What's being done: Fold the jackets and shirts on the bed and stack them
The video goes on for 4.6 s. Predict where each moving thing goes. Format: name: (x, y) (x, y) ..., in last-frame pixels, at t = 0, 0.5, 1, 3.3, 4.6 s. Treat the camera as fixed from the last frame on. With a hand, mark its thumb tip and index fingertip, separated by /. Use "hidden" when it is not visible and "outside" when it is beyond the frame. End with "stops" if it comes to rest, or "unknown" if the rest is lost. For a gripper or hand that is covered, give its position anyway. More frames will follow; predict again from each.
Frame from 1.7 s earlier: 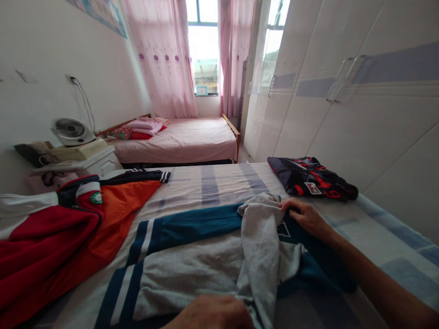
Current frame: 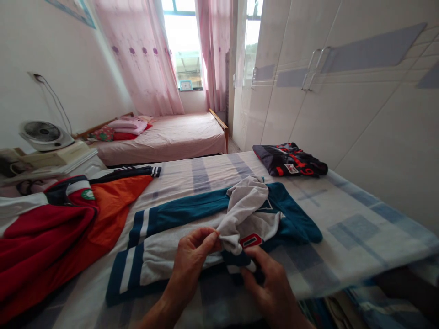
left hand: (219, 234)/(220, 237) (237, 258)/(250, 262) unknown

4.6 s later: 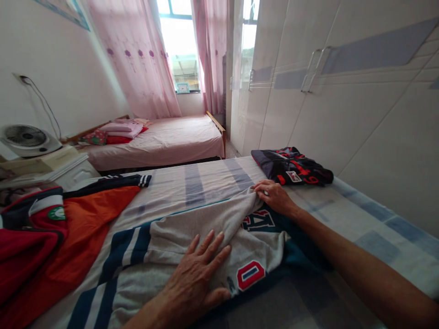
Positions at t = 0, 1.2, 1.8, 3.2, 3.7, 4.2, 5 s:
left hand: (229, 293)/(234, 249) (122, 241)/(132, 231) (125, 227)/(130, 226) (221, 263)/(218, 238) (225, 221)/(228, 220) (228, 238)/(230, 237) (210, 224)/(209, 208)
right hand: (258, 192)/(253, 195) (256, 195)/(249, 193) (260, 196)/(254, 194) (291, 204)/(289, 202) (265, 194)/(266, 197) (269, 197)/(269, 199) (260, 199)/(255, 188)

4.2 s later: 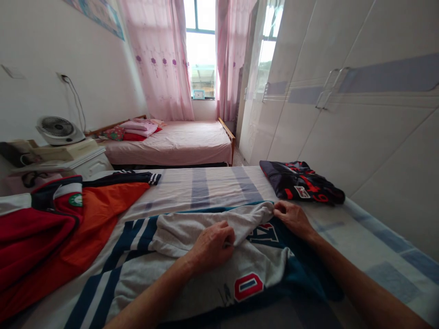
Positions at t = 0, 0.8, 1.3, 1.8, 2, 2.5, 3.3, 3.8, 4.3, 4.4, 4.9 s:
teal and grey varsity jacket: (213, 260) (215, 260) (196, 267) (201, 270) (201, 270) (207, 265) (202, 266) (201, 270) (202, 268) (198, 267) (206, 267)
left hand: (230, 246)/(232, 246) (213, 230)/(213, 214) (195, 303)/(201, 271) (104, 301)/(115, 277) (101, 304)/(110, 276) (109, 293)/(116, 267) (93, 291)/(100, 269) (93, 284)/(95, 268) (92, 289)/(97, 270) (102, 297)/(106, 270) (133, 296)/(137, 264)
right hand: (275, 210)/(275, 212) (265, 211)/(261, 199) unknown

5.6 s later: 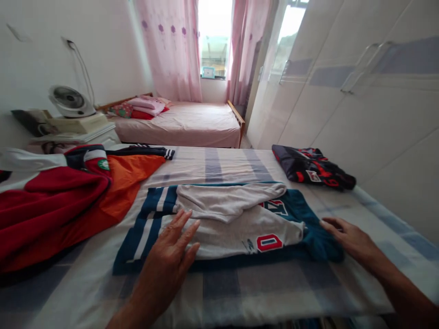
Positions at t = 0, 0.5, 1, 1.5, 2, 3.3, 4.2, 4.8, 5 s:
teal and grey varsity jacket: (230, 227) (234, 225) (228, 224) (142, 246) (176, 228) (217, 214) (213, 210) (216, 214) (216, 215)
left hand: (195, 243)/(201, 223) (240, 237)/(236, 212) (240, 233)/(233, 212) (175, 288)/(183, 264) (152, 255)/(162, 242) (185, 213)/(186, 197) (180, 210)/(182, 190) (215, 173)/(214, 170) (216, 174)/(215, 172)
right hand: (320, 220)/(319, 221) (316, 220)/(310, 225) unknown

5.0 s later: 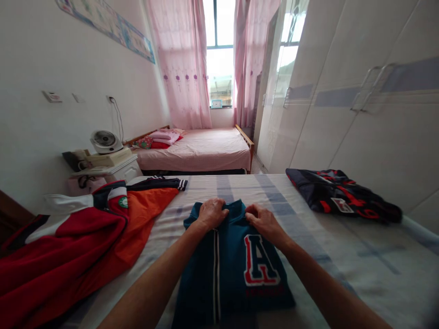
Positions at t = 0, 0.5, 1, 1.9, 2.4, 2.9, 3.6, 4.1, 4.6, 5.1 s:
left hand: (229, 210)/(228, 206) (244, 227)/(247, 225) (233, 196)/(238, 193) (235, 199)/(238, 200) (242, 224)/(246, 223) (210, 205)/(210, 200) (199, 215)/(198, 203) (200, 209)/(197, 210) (194, 216)/(196, 209) (196, 214)/(195, 202)
right hand: (247, 212)/(245, 213) (246, 210)/(244, 212) (248, 205)/(246, 208) (253, 215)/(243, 208) (251, 212)/(251, 213) (250, 210)/(244, 212) (246, 215)/(241, 219) (214, 206)/(209, 206) (212, 210)/(207, 206) (218, 200)/(216, 194)

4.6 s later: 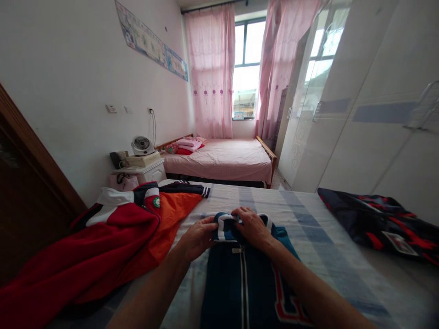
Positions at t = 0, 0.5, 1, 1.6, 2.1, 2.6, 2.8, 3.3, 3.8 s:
teal and grey varsity jacket: (254, 276) (257, 283) (257, 281) (257, 282) (257, 282) (258, 286) stops
left hand: (221, 226)/(223, 219) (223, 224)/(221, 211) (226, 238)/(221, 219) outside/(240, 303) outside/(215, 308) (214, 283)/(211, 292) (213, 276)/(210, 276) (215, 253)/(212, 263) (214, 264)/(208, 242)
right hand: (237, 222)/(232, 217) (245, 213)/(241, 206) (263, 236)/(258, 221) (299, 303)/(290, 274) outside (318, 315)/(314, 314) (328, 315)/(331, 328) (302, 288)/(301, 295) (309, 278)/(304, 264)

